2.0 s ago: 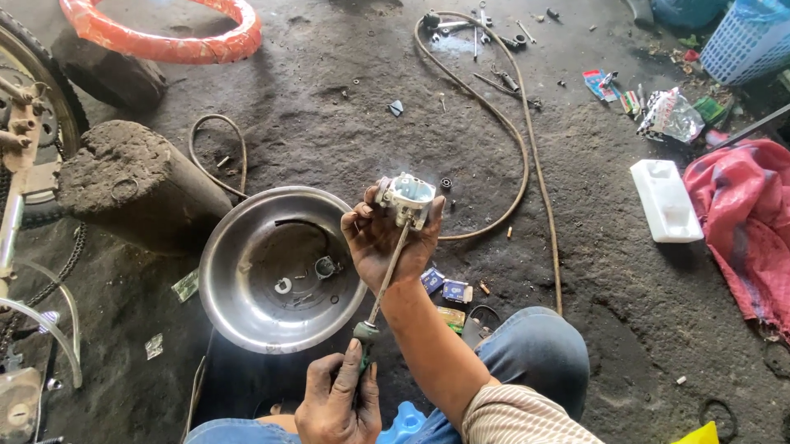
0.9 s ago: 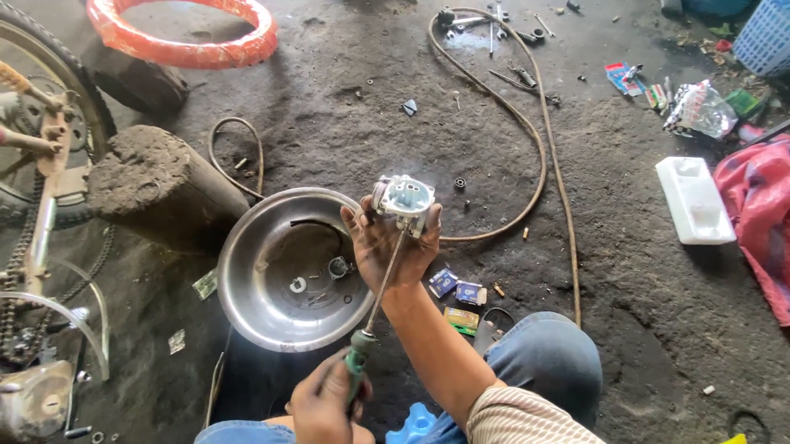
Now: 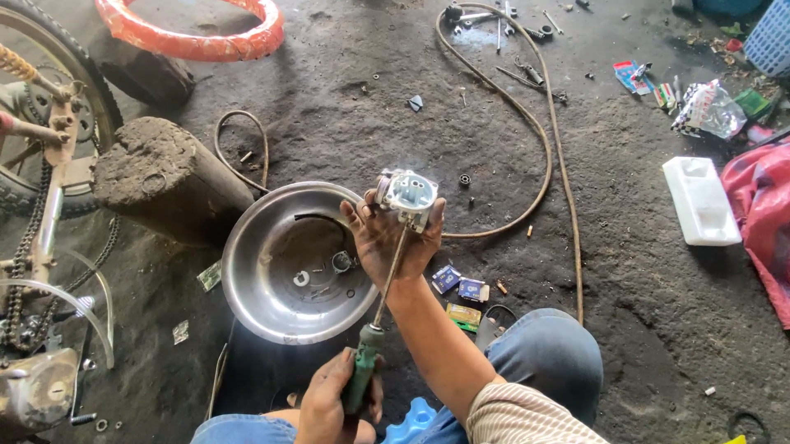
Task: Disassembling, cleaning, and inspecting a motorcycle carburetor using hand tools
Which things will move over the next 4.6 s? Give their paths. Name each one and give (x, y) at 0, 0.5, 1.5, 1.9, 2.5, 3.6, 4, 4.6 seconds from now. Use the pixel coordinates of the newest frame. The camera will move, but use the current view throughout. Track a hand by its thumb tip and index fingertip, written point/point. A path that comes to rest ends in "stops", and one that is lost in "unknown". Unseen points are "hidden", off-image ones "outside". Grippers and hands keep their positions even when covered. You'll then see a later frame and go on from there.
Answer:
metal carburetor body: (407, 197) (397, 202) (380, 211) (347, 234) (334, 239) (326, 237) (338, 234) (340, 228)
green-handled screwdriver: (375, 323) (382, 332) (384, 343) (374, 347) (364, 358) (307, 301) stops
left hand: (352, 348)/(378, 362) (371, 355)/(390, 363) (398, 365)/(391, 355) (384, 339)/(379, 347) (357, 333)/(379, 351) (328, 268)/(336, 276) (328, 265)/(338, 272) (324, 273)/(331, 273)
right hand: (441, 200)/(390, 184) (432, 203)/(371, 189) (418, 210)/(352, 206) (384, 231)/(319, 227) (369, 233)/(307, 235) (369, 226)/(293, 234) (380, 234)/(309, 231) (374, 230)/(310, 225)

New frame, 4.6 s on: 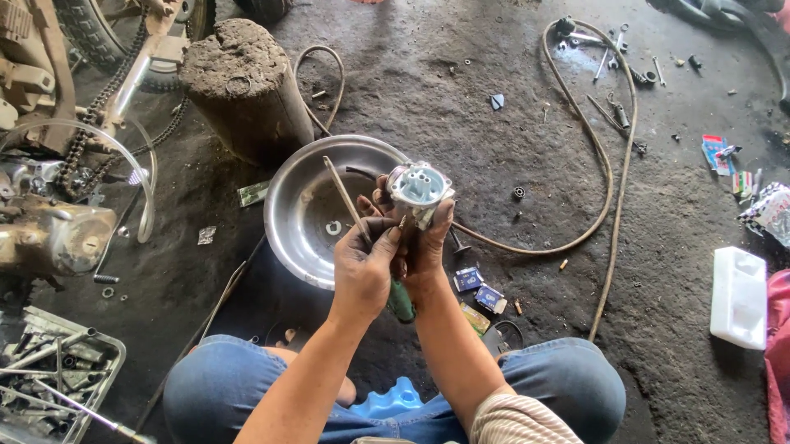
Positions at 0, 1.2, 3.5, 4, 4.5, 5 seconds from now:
metal carburetor body: (418, 190) (421, 195) (462, 207) (609, 265) (620, 279) (624, 293)
green-handled screwdriver: (372, 244) (335, 219) hidden hidden hidden hidden
long orange-handled screwdriver: hidden hidden (353, 334) (487, 322) (496, 326) (506, 338)
left hand: (395, 225)/(401, 228) (332, 229)/(330, 229) (305, 415)/(315, 373) (451, 358)/(449, 334) (460, 360)/(458, 337) (469, 368)/(475, 347)
right hand: (454, 203)/(389, 176) (429, 214)/(431, 175) (496, 197)/(468, 193) (652, 275)/(624, 255) (665, 292)/(636, 269) (664, 307)/(647, 289)

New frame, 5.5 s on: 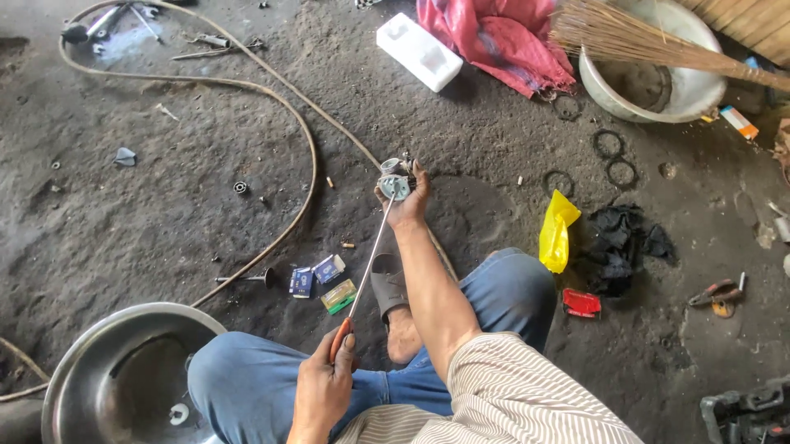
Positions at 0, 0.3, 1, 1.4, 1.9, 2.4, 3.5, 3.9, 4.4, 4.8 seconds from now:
metal carburetor body: (395, 183) (398, 185) (386, 186) (380, 186) (377, 187) (380, 188) (414, 241) (501, 271) (459, 272) (436, 222)
long orange-handled screwdriver: (358, 294) (363, 292) (355, 304) (349, 307) (349, 314) (352, 316) (286, 361) (359, 336) (342, 333) (338, 359)
left hand: (351, 338)/(349, 323) (354, 334)/(352, 320) (346, 355)/(345, 340) (339, 359)/(336, 349) (341, 367)/(339, 353) (345, 370)/(342, 357) (289, 414)/(300, 405) (353, 370)/(351, 362) (372, 331)/(347, 297) (326, 395)/(305, 367)
right hand: (417, 164)/(399, 163) (422, 170)/(404, 165) (409, 167)/(388, 167) (402, 170)/(383, 166) (400, 169)/(377, 165) (404, 171)/(377, 168) (456, 220)/(411, 219) (537, 251)/(508, 242) (469, 229)/(457, 226) (447, 205)/(427, 184)

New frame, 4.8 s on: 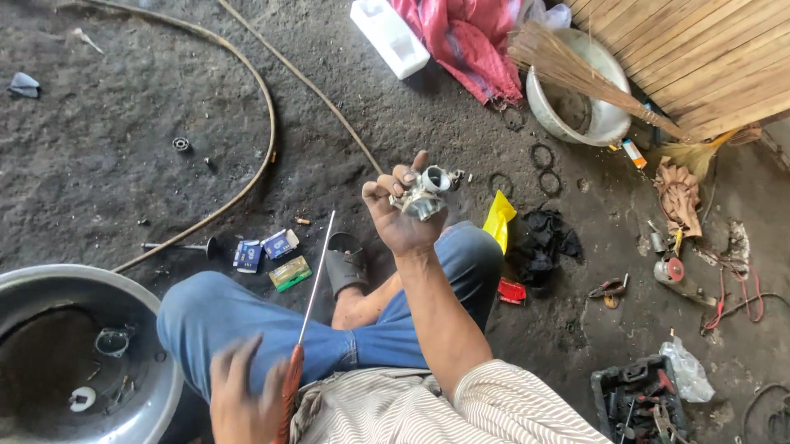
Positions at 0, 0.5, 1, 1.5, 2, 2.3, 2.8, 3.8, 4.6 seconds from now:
metal carburetor body: (426, 192) (388, 184) (371, 160) (369, 166) (371, 169) (380, 166) (383, 166) (383, 169) (376, 168)
long orange-handled screwdriver: (304, 327) (279, 324) (290, 323) (320, 323) (320, 323) (317, 318) stops
left hand: (291, 362)/(267, 334) (270, 409)/(250, 386) (277, 395)/(288, 398) (313, 396)/(298, 372) (315, 396)/(299, 371) (307, 383)/(305, 362) (304, 369)/(301, 355) (302, 373)/(300, 362) (299, 375)/(295, 361)
right hand: (437, 178)/(423, 155) (414, 164)/(371, 150) (420, 156)/(370, 139) (412, 154)/(385, 121) (403, 166)/(388, 127) (410, 165)/(399, 128) (410, 169)/(401, 129) (414, 172)/(402, 130) (406, 170)/(396, 132)

